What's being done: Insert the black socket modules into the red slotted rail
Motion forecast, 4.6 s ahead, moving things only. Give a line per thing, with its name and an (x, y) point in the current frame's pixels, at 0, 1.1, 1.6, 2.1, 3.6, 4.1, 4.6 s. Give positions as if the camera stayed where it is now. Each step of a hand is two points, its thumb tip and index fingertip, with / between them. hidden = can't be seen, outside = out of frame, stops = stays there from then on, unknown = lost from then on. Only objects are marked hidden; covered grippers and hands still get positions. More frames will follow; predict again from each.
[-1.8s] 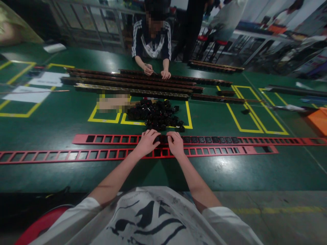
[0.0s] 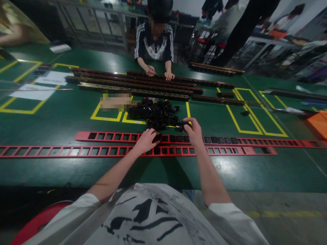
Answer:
black socket module: (186, 125) (168, 136) (166, 137) stops
right hand: (184, 126)/(183, 122) (167, 139)/(168, 131) (166, 141)/(164, 133) stops

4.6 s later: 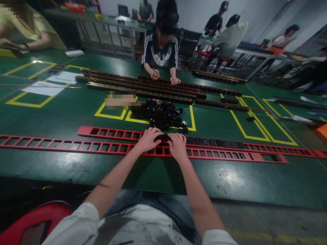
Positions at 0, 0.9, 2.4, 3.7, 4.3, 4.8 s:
black socket module: hidden (159, 123) (152, 135) stops
left hand: (160, 140)/(164, 134) (156, 125)/(162, 122) (153, 139)/(156, 131) (152, 138)/(157, 133) (149, 136)/(154, 132) (149, 136)/(153, 133)

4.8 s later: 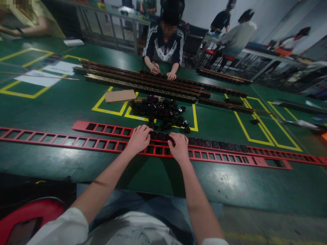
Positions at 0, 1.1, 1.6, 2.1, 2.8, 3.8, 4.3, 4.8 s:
black socket module: hidden hidden hidden hidden (145, 117) (141, 133) stops
left hand: (148, 134)/(153, 132) (153, 138)/(155, 133) (158, 138)/(159, 133) (151, 125)/(153, 119) (144, 121)/(147, 117) (143, 136)/(147, 128) stops

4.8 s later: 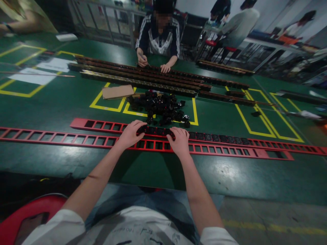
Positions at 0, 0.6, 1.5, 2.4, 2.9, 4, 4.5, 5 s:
black socket module: hidden hidden hidden hidden hidden hidden (137, 116) (130, 124)
left hand: (144, 133)/(148, 125) (143, 133)/(147, 125) (144, 133)/(147, 126) (144, 131)/(148, 126) (143, 131)/(148, 126) (141, 115)/(141, 108) (137, 120)/(140, 112) (135, 127)/(134, 119)

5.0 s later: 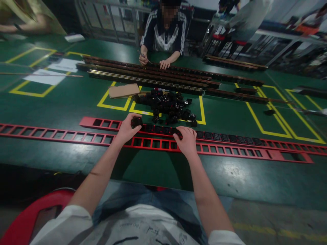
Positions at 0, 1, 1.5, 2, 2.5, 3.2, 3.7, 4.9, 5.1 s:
black socket module: (136, 122) (143, 125) (144, 125) (142, 125) (139, 129) (142, 130) stops
left hand: (141, 126)/(140, 117) (143, 128)/(144, 122) (147, 126)/(145, 123) (145, 128)/(144, 119) (142, 132)/(144, 123) (143, 133)/(146, 125) (144, 133)/(147, 126) stops

